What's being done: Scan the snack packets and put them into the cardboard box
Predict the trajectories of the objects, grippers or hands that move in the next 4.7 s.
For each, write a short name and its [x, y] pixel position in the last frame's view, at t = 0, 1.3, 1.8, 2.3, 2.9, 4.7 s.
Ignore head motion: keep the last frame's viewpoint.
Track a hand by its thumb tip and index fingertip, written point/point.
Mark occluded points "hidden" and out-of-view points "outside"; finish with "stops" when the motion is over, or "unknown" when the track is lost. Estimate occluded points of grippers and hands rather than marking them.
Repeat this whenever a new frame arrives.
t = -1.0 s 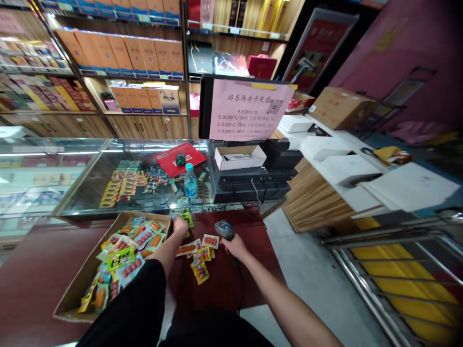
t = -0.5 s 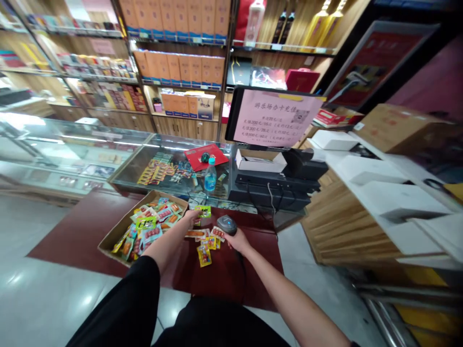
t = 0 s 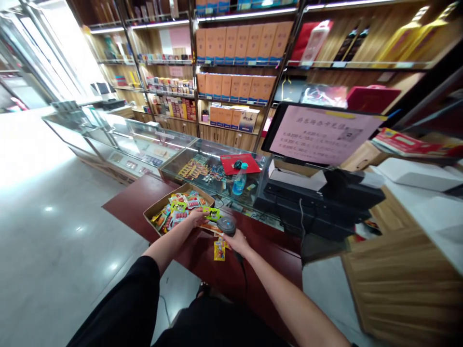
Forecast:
handheld barcode scanner: [228, 227] [217, 215] [250, 226] [268, 245] [261, 239] [228, 219]
red and white snack packet with yellow back: [238, 235] [238, 235] [238, 235] [238, 228] [239, 219] hidden
left hand: [211, 212]/[207, 211] [188, 192]/[186, 196] [234, 213]/[231, 213] unknown
right hand: [222, 235]/[224, 240] [213, 224]/[214, 225] [245, 232]/[244, 234] [262, 250]/[261, 253] [255, 247]/[254, 249] [223, 227]/[223, 226]

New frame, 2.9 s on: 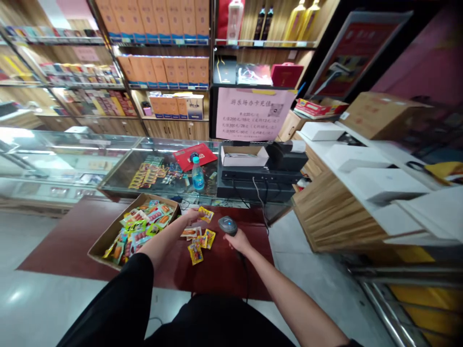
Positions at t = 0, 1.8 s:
handheld barcode scanner: [229, 227] [194, 220]
left hand: [208, 215]/[205, 213] [160, 210]/[156, 214]
right hand: [226, 237]/[225, 239] [191, 230]/[191, 229]

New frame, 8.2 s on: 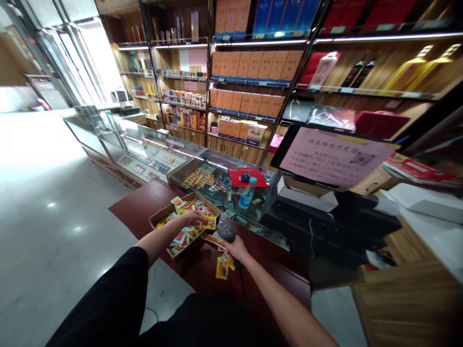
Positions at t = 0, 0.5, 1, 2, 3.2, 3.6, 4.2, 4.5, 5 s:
handheld barcode scanner: [226, 232] [220, 224] [239, 241] [282, 279] [247, 246] [218, 229] [237, 238] [256, 264] [267, 277]
small yellow snack packet: [231, 262] [231, 262] [231, 262] [233, 257] [228, 225] hidden hidden hidden hidden
left hand: [208, 221]/[201, 217] [195, 199]/[191, 200] [225, 230]/[221, 227] [238, 261]/[239, 254] [231, 226]/[225, 222] [189, 201]/[188, 204] [221, 227]/[217, 225] [229, 261]/[229, 252] [233, 265]/[232, 257]
right hand: [222, 241]/[222, 241] [216, 233]/[216, 234] unknown

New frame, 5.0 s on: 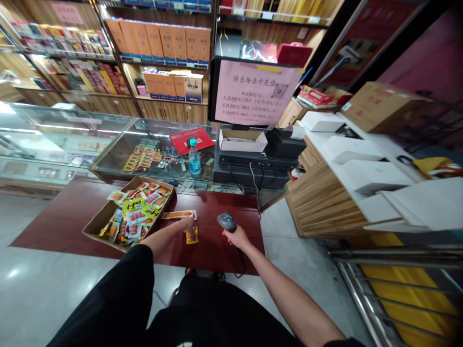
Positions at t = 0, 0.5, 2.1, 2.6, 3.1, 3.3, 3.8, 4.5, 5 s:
handheld barcode scanner: [227, 224] [218, 217] [183, 204] [219, 215] [228, 221] [230, 219] [231, 211] [212, 205] [175, 202]
yellow snack packet with red picture: [192, 235] [199, 208] hidden hidden hidden hidden hidden hidden hidden
long orange and yellow snack packet: [179, 215] [179, 215] [179, 215] [179, 215] [178, 215] [209, 201] [218, 208] [193, 205] [122, 197]
left hand: [199, 228]/[196, 222] [202, 210]/[199, 208] [161, 196]/[157, 196] unknown
right hand: [224, 232]/[225, 235] [215, 226]/[216, 229] [180, 213]/[182, 215] [215, 222]/[215, 225] [224, 229]/[225, 230] [226, 227]/[226, 229] [226, 218]/[227, 223] [208, 213]/[209, 216] [172, 211]/[173, 214]

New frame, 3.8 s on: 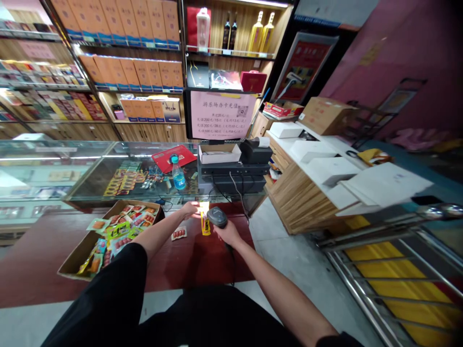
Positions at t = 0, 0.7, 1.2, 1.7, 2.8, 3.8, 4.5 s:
handheld barcode scanner: [218, 219] [200, 216] [162, 220] [180, 215] [224, 228] [213, 236] [197, 233]
long orange and yellow snack packet: [205, 219] [182, 220] [109, 223] hidden hidden hidden hidden
red and white snack packet with yellow back: [179, 233] [179, 233] [179, 233] [179, 233] [196, 227] [159, 211] hidden
left hand: [208, 210]/[205, 207] [183, 211]/[178, 210] [97, 211]/[94, 213] [156, 209]/[154, 210] [199, 224]/[197, 221] [160, 208]/[159, 210] unknown
right hand: [214, 227]/[215, 231] [196, 225]/[197, 228] [159, 229]/[161, 232] [175, 223]/[176, 225] [221, 237]/[222, 239] [212, 245]/[213, 248] [193, 240]/[196, 242]

